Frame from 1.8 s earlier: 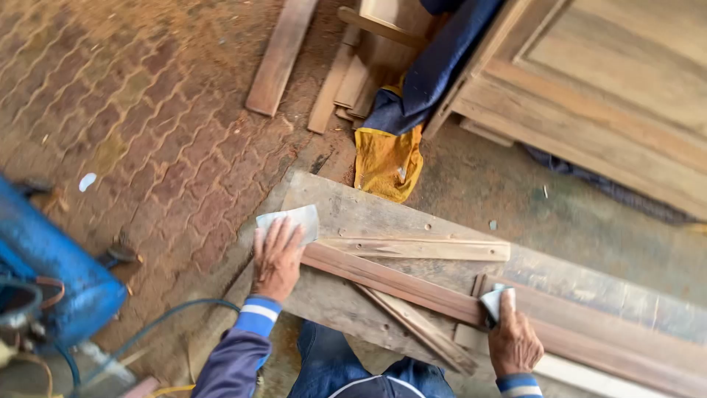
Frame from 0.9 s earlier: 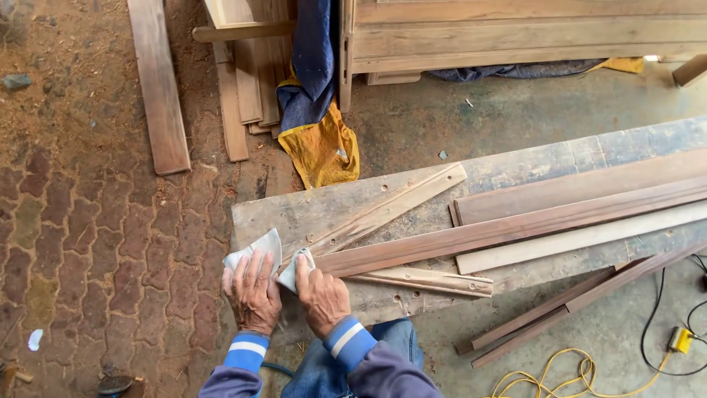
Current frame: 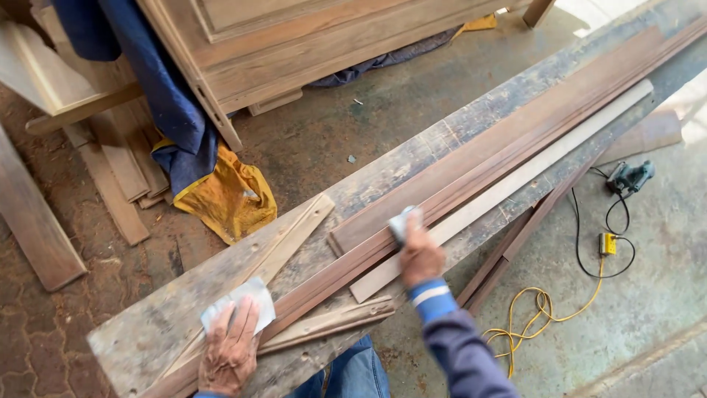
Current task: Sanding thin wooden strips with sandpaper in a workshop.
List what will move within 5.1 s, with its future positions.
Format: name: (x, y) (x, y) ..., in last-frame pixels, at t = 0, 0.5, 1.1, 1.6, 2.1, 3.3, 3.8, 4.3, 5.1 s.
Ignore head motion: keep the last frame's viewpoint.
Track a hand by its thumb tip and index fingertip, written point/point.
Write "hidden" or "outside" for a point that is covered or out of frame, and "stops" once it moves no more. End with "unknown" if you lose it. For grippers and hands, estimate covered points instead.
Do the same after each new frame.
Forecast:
long reddish grooved wooden strip: (470, 185) (525, 139) (531, 142) (526, 139) (525, 140) (550, 124) (556, 117) (528, 144) (523, 148)
flat pale sandpaper sheet: (240, 310) (278, 276) (270, 289) (270, 285) (271, 287) hidden hidden (256, 294) (261, 290)
folded grey sandpaper wad: (405, 224) (455, 190) (443, 195) (481, 167) (478, 168) (506, 147) (517, 136) (494, 152) (430, 223)
left hand: (259, 335)/(258, 305) (295, 304)/(294, 273) (286, 294)/(289, 284) (290, 305)/(288, 281) (289, 305)/(288, 281) unknown
right hand: (413, 231)/(415, 211) (451, 200)/(457, 183) (444, 204)/(452, 181) (471, 167)/(483, 159) (482, 166)/(479, 152) (501, 153)/(503, 139) (499, 148)/(491, 143) (491, 160)/(481, 151) (452, 229)/(462, 212)

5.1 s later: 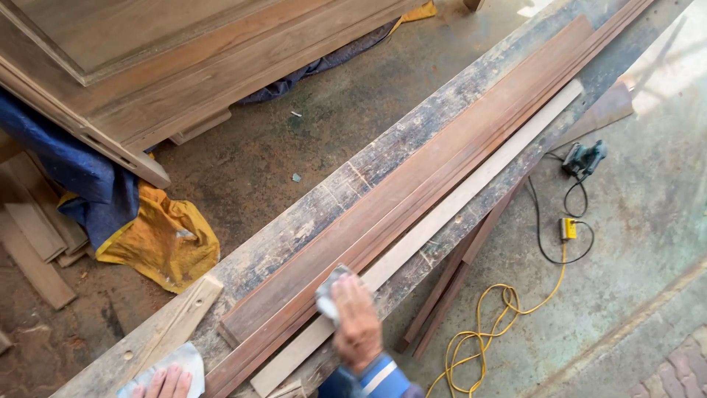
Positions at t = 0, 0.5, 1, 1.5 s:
long reddish grooved wooden strip: (442, 182) (416, 205) (391, 231) (390, 237)
folded grey sandpaper wad: (335, 293) (282, 345) (278, 351) (303, 326)
left hand: (186, 371)/(184, 353) outside/(179, 373) stops
right hand: (360, 296)/(370, 277) (297, 356)/(277, 335) (292, 362)/(272, 342) (311, 333)/(305, 313)

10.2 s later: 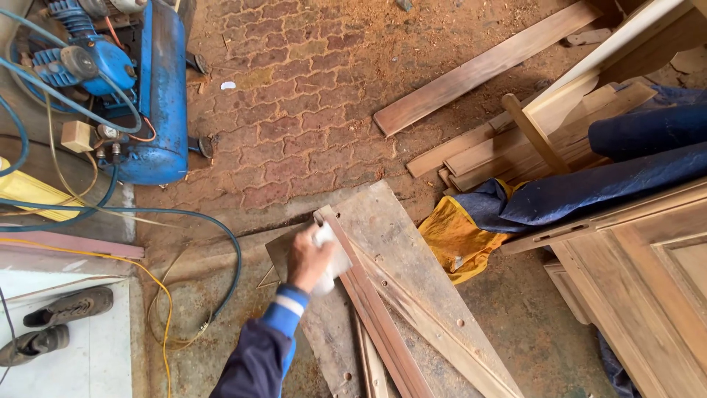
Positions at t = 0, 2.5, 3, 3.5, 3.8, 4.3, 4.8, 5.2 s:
long reddish grooved wooden strip: (384, 332) (405, 371) (399, 375) (380, 319) (378, 319) (414, 386) (409, 377) (370, 310)
flat pale sandpaper sheet: (328, 258) (342, 250) (329, 234) (340, 243) (331, 223) stops
folded grey sandpaper wad: hidden hidden hidden (403, 354) (400, 369) (362, 308) (353, 296) (377, 348)
left hand: (323, 235)/(323, 229) (395, 269)/(349, 236) (369, 250)/(339, 220) (358, 264)/(350, 233) (347, 243)/(340, 213) (353, 241)/(339, 214) (360, 238)/(338, 212) (362, 241)/(338, 212)

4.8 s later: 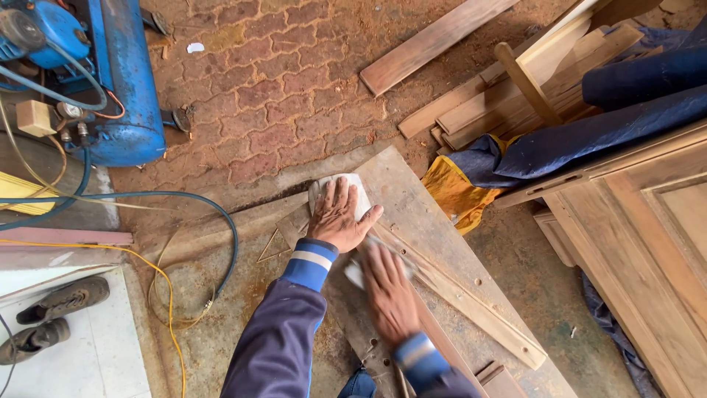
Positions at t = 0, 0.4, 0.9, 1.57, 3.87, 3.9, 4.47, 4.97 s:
long reddish grooved wooden strip: (440, 337) (395, 278) (396, 285) (462, 367) (471, 397) outside (458, 383) (451, 362)
flat pale sandpaper sheet: (339, 198) (340, 196) (339, 197) (340, 201) (399, 298) (387, 279) (373, 247) (339, 193)
folded grey sandpaper wad: (378, 266) (405, 314) (416, 313) (398, 286) outside outside outside outside
left hand: (378, 208)/(350, 182) (380, 211)/(350, 182) (381, 216)/(350, 182) (382, 216)/(350, 182) (437, 351)/(412, 293) (422, 329)/(399, 275) (403, 284)/(385, 234) (368, 221)/(349, 183)
right hand: (374, 288)/(367, 252) (401, 328)/(392, 296) (405, 334)/(405, 299) (401, 315)/(392, 278) unknown

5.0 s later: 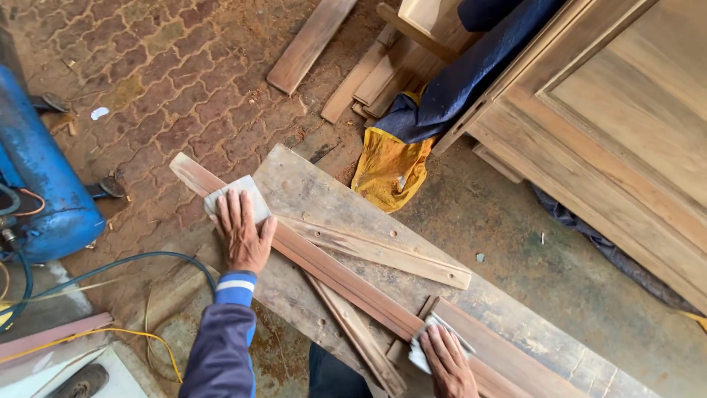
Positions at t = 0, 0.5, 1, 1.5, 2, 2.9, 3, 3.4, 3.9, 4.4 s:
long reddish grooved wooden strip: (387, 312) (433, 339) (445, 342) (489, 377) (436, 343) (409, 323) (408, 321) (413, 324) (404, 321) (392, 313)
flat pale sandpaper sheet: (237, 206) (238, 200) (242, 200) (241, 203) (303, 250) (324, 271) (352, 289) (365, 297) (352, 296) (300, 256)
folded grey sandpaper wad: (437, 343) (390, 317) (473, 373) outside (461, 367) (458, 359) stops
left hand: (275, 219)/(245, 193) (281, 220)/(244, 190) (283, 218)/(246, 189) (279, 217)/(241, 188) (346, 281)/(308, 242) (372, 297)/(325, 252) (383, 325)/(351, 267) (398, 342)/(367, 280) (379, 336)/(357, 280) (351, 303)/(321, 252)
right hand: (433, 356)/(421, 334) (375, 327)/(372, 296) (454, 383)/(466, 352) outside/(517, 393) (453, 384)/(450, 354) (456, 368)/(450, 351) (455, 365)/(450, 349) (447, 356)/(444, 346) (453, 356)/(449, 348) (452, 358)/(449, 352)

